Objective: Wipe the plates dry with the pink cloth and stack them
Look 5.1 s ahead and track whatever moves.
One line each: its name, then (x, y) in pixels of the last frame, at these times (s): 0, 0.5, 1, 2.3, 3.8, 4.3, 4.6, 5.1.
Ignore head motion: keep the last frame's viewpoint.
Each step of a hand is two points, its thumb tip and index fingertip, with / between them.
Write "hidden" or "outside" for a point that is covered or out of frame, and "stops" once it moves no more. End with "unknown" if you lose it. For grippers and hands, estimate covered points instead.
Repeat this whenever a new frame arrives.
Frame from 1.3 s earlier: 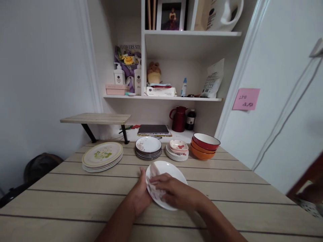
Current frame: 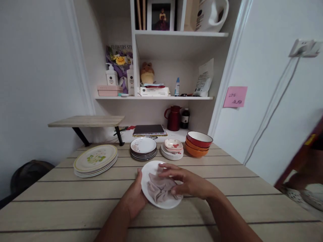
pink cloth: (161, 186) (161, 186) (159, 162) (157, 202) (150, 165) (170, 188) (162, 165) (164, 208)
right hand: (172, 197)/(160, 179) (174, 203)/(159, 187) (163, 171)/(160, 162) (169, 215)/(156, 206) (156, 175)/(150, 162) (179, 192)/(172, 187) (167, 169)/(164, 164) (173, 209)/(162, 205)

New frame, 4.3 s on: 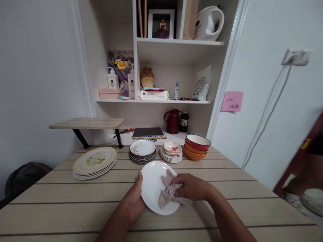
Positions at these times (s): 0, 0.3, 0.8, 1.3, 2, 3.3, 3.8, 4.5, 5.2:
pink cloth: (169, 191) (162, 168) (163, 211) (155, 165) (172, 176) (154, 166) (173, 209) (146, 180) (165, 169)
right hand: (178, 195)/(171, 190) (167, 172)/(163, 167) (172, 212)/(161, 208) (160, 173)/(157, 164) (178, 178)/(176, 178) (158, 174)/(154, 166) (179, 209)/(171, 203) (152, 194)/(144, 184) (169, 171)/(167, 170)

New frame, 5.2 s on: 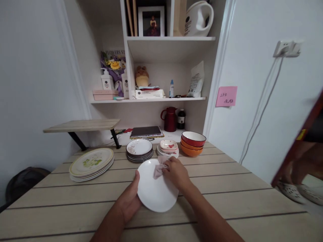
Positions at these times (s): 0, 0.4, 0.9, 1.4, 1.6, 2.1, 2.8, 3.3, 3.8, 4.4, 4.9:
pink cloth: (161, 167) (141, 185) (164, 169) (144, 184) (164, 193) (159, 164) (172, 199) (152, 176) (143, 191) (164, 209) (157, 168)
right hand: (164, 169)/(163, 168) (144, 203)/(138, 190) (167, 172)/(165, 168) (153, 206)/(139, 194) (172, 205)/(160, 201) (159, 169)/(159, 162) (172, 198)/(162, 196) (155, 189)/(150, 162) (151, 192)/(142, 186) (170, 203)/(159, 204) (164, 172)/(158, 166)

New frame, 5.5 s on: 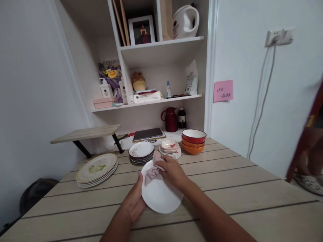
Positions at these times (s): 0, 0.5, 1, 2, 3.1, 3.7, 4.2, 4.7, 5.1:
pink cloth: (154, 170) (155, 181) (158, 182) (159, 177) (161, 167) (152, 187) (171, 187) (160, 174) (159, 174)
left hand: (145, 173)/(158, 173) (152, 178)/(153, 172) (155, 184)/(153, 171) (155, 183)/(156, 172) (147, 172)/(158, 171) (145, 171)/(159, 171) stops
right hand: (160, 173)/(155, 169) (165, 184)/(154, 163) unknown

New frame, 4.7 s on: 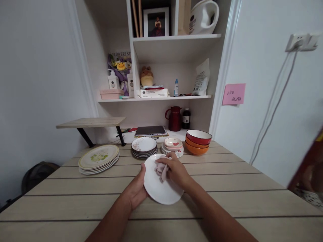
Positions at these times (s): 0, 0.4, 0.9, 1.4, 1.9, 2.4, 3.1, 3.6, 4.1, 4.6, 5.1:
pink cloth: (161, 169) (160, 169) (150, 170) (179, 185) (157, 165) (181, 188) (168, 168) (165, 166) (151, 175) (172, 166) (152, 175)
right hand: (168, 173)/(155, 163) (166, 182)/(157, 164) (153, 182)/(145, 169) (179, 183)/(171, 183) (161, 170)/(158, 157) (183, 182)/(170, 179) (177, 162)/(169, 150) (169, 172)/(164, 161) (155, 178)/(147, 172) (180, 171)/(173, 164) (153, 181)/(148, 171)

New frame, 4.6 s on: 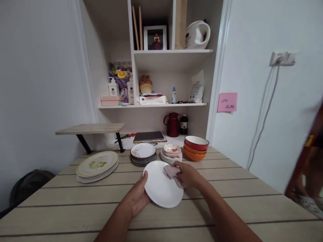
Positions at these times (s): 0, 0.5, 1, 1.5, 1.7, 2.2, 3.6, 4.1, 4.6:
pink cloth: (172, 173) (152, 182) (172, 174) (155, 167) (154, 170) (164, 170) (169, 174) (151, 181) (166, 187)
right hand: (179, 178)/(172, 171) (154, 188)/(148, 178) (178, 178)/(174, 171) (159, 174)/(155, 165) (157, 171)/(154, 167) (172, 171)/(167, 167) (169, 176)/(166, 174) (151, 186)/(149, 183) (169, 186)/(168, 183)

